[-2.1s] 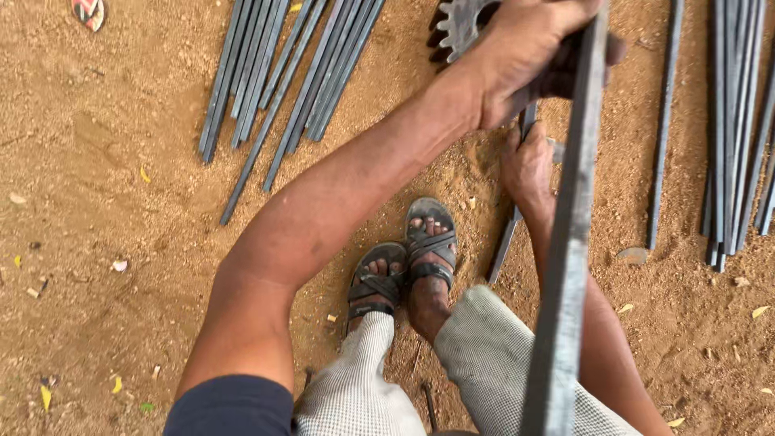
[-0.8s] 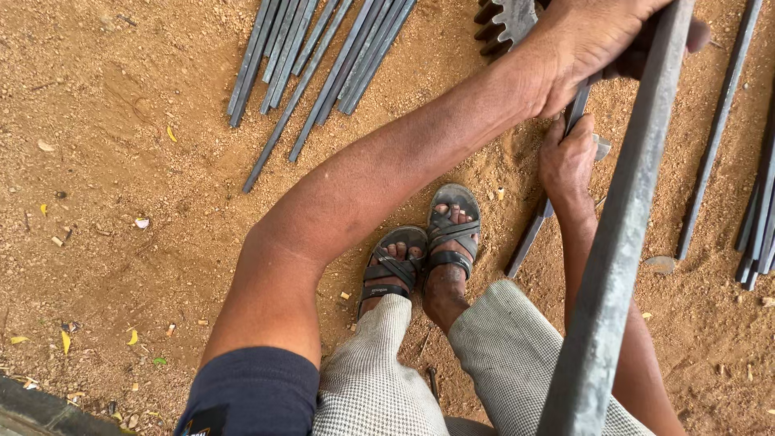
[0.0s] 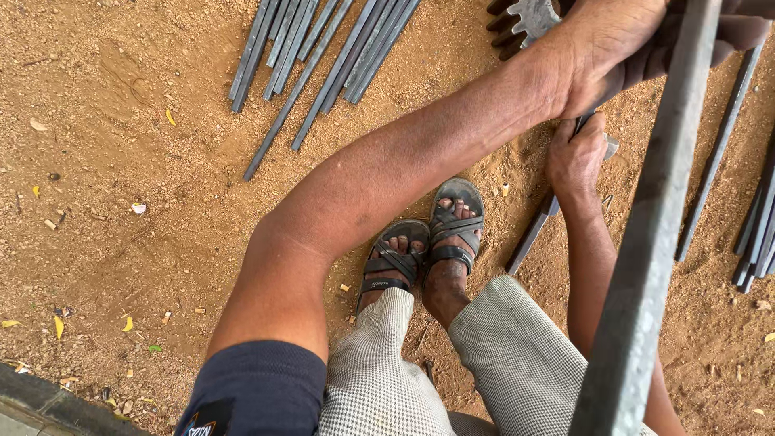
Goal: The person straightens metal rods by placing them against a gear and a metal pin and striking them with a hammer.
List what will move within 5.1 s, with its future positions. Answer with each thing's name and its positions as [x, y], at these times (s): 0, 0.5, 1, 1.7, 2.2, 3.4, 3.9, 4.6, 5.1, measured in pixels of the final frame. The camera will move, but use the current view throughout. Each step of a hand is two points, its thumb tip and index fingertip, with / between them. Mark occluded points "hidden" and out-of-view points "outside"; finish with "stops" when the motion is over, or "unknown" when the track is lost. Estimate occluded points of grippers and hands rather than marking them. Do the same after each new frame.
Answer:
long square steel rod: [664, 157] [665, 157] [463, 81] outside stops
small sledgehammer with square metal handle: [584, 120] [585, 117] [592, 77] [578, 78] [518, 160] stops
bunch of square steel rods: [759, 228] [759, 228] [759, 228] [759, 228] [759, 228] [759, 228] [759, 228] outside outside
left hand: outside/[737, 1] outside/[734, 2] [466, 73]/[465, 98] [463, 16]/outside outside [546, 2]/outside [532, 16]/outside [536, 4]/outside [545, 3]/outside
right hand: [570, 111]/[576, 122] [573, 112]/[576, 122] [562, 115]/[560, 127] [535, 121]/[537, 133] [514, 169]/[512, 186] unknown

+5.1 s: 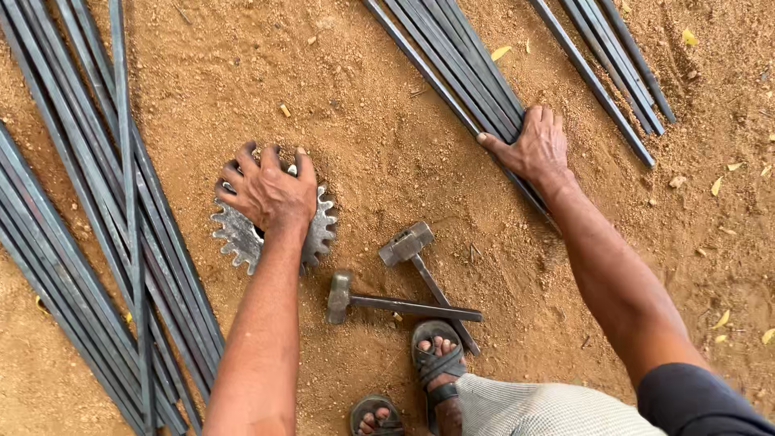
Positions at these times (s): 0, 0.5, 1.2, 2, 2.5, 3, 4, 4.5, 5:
small sledgehammer with square metal handle: [390, 305] [390, 305] [390, 305] [386, 283] [378, 269] [387, 264] [351, 156] [353, 161] [351, 191]
bunch of square steel rods: [466, 73] [460, 106] [448, 141] [454, 163] stops
long square steel rod: hidden hidden [467, 122] [285, 200] [299, 259] [330, 261] [339, 290] [338, 284] [333, 289]
left hand: [302, 158]/[273, 159] [302, 138]/[271, 142] [303, 171]/[269, 144] [255, 261]/[252, 266] [298, 333]/[302, 350] [334, 358]/[341, 374] outside [340, 433]/outside [339, 427]/outside
right hand: [472, 135]/[531, 105] [464, 181]/[526, 137] [467, 215]/[495, 181] [385, 301]/[395, 292] [404, 272]/[405, 258] [410, 267]/[412, 256] [381, 179]/[376, 138] [383, 185]/[383, 152] [382, 211]/[372, 173]

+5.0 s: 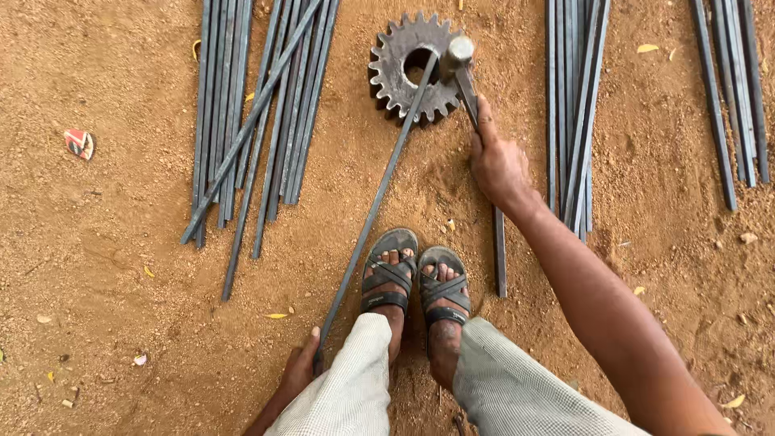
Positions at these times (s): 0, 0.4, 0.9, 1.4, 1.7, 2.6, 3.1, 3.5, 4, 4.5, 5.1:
small sledgehammer with square metal handle: [469, 94] [471, 100] [473, 96] hidden hidden hidden hidden [479, 102] [545, 55] [526, 48] [447, 78]
long square steel rod: [373, 212] [388, 180] [435, 105] [534, 65] [535, 66] [544, 58] [550, 58] [407, 117] [400, 132] [382, 148] [372, 163]
left hand: [315, 331]/[316, 363] [362, 212]/[367, 241] [425, 126]/[442, 129] [509, 11]/[556, 17] [512, 11]/[560, 19] [527, 32]/[538, 40] [532, 5]/[560, 13] [398, 162]/[398, 155] [368, 204]/[360, 189] [335, 245]/[328, 228] [307, 297]/[299, 272]
right hand: [477, 133]/[487, 95] [475, 139]/[489, 100] [481, 141]/[494, 103] [489, 150]/[491, 151] [483, 146]/[490, 152] [490, 144]/[492, 151] [483, 137]/[487, 138] [483, 147]/[499, 99] [494, 105]/[525, 66] [497, 96]/[536, 67] [467, 114]/[477, 72]

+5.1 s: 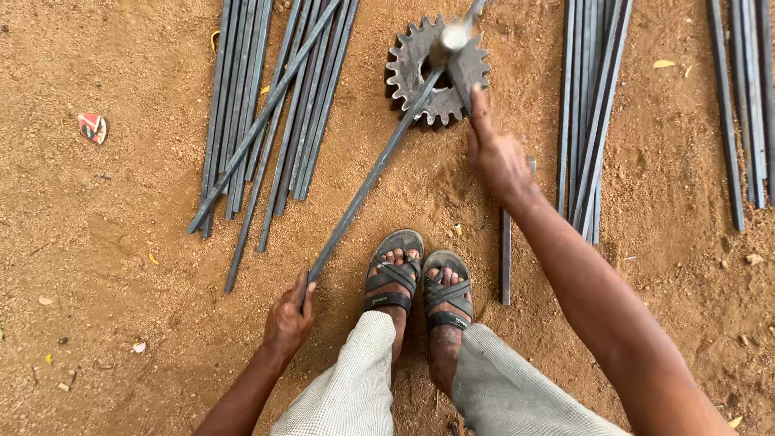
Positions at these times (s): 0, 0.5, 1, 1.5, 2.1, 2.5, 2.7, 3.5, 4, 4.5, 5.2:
small sledgehammer with square metal handle: [461, 82] [470, 83] [490, 114] [498, 147] [508, 185] [492, 126] [545, 84] [466, 105] [479, 101] [494, 123] hidden
long square steel rod: [380, 163] [376, 174] [413, 140] [522, 88] [526, 108] [413, 127] [409, 137] [391, 161] [384, 173] [429, 134] [538, 114]
left hand: [307, 293]/[301, 268] [298, 326]/[290, 303] [380, 220]/[387, 223] [501, 68]/[544, 87] [494, 58]/[538, 42] [388, 196]/[389, 192] [372, 218]/[365, 205] [341, 267]/[333, 244] [326, 299]/[319, 271] [404, 202]/[420, 204] [506, 67]/[562, 52]
right hand: [479, 120]/[493, 78] [481, 124]/[499, 81] [488, 158]/[511, 116] [482, 167]/[495, 132] [492, 191]/[513, 164] [494, 181]/[498, 183] [524, 161]/[532, 154] [483, 143]/[488, 150] [490, 143]/[493, 152] [495, 169]/[499, 175] [497, 179]/[515, 167]

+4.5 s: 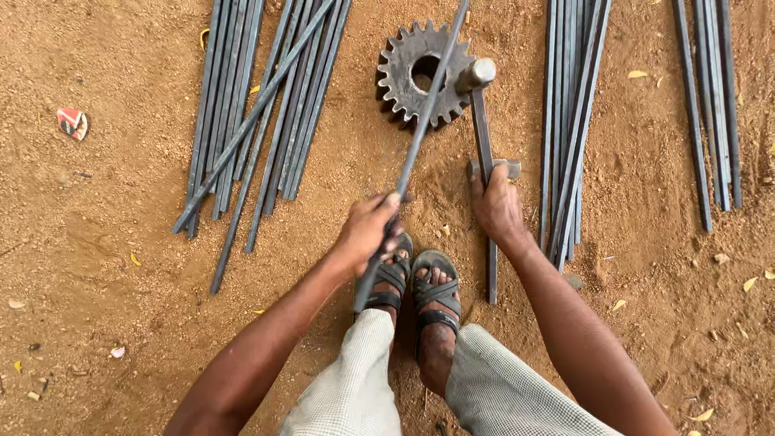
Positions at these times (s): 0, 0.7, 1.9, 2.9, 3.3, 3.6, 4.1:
small sledgehammer with square metal handle: [481, 127] hidden hidden [540, 93] [521, 76] [472, 93] [469, 105]
long square steel rod: [418, 136] [526, 113] [519, 114] [375, 163] [368, 171] [358, 185] [352, 209]
left hand: [394, 202]/[409, 205] [496, 67]/[548, 55] [486, 63]/[536, 47] [308, 280]/[300, 261] [296, 306]/[287, 283] [282, 332]/[273, 308] [274, 365]/[265, 346]
right hand: [481, 172]/[485, 178] [483, 181]/[500, 170] [484, 192]/[504, 178] [503, 149]/[505, 151] [506, 130]/[512, 139] [482, 144]/[489, 158] [481, 155]/[486, 167]

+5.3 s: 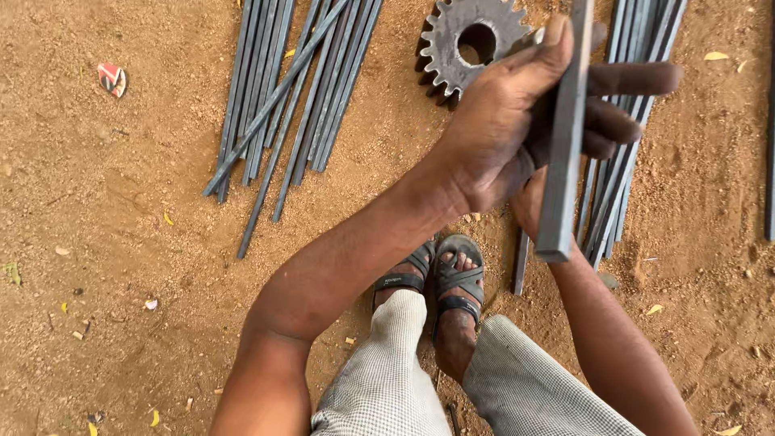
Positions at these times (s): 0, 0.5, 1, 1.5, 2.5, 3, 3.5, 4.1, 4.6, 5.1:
small sledgehammer with square metal handle: [530, 46] [536, 41] [541, 37] [536, 62] [527, 107] [514, 103] [507, 108] [514, 106] [511, 106] [665, 23]
long square steel rod: [574, 79] [605, 92] [604, 93] [607, 96] [427, 138] [403, 159] [227, 48] [355, 172] [381, 147] [385, 168]
left hand: [556, 37]/[618, 21] [575, 26]/[642, 10] [578, 42]/[630, 50] [572, 47]/[616, 64] [377, 232]/[369, 235] [407, 164]/[396, 176] outside [322, 181]/[342, 180] [311, 237]/[304, 238] [315, 282]/[317, 304]
right hand: [517, 174]/[526, 164] [508, 175]/[523, 154] [511, 172]/[530, 157] [516, 168]/[535, 154] [517, 165]/[522, 174] [507, 161]/[512, 173] [505, 159]/[507, 172] [510, 157]/[511, 169] [509, 162]/[511, 173] [603, 65]/[601, 78]

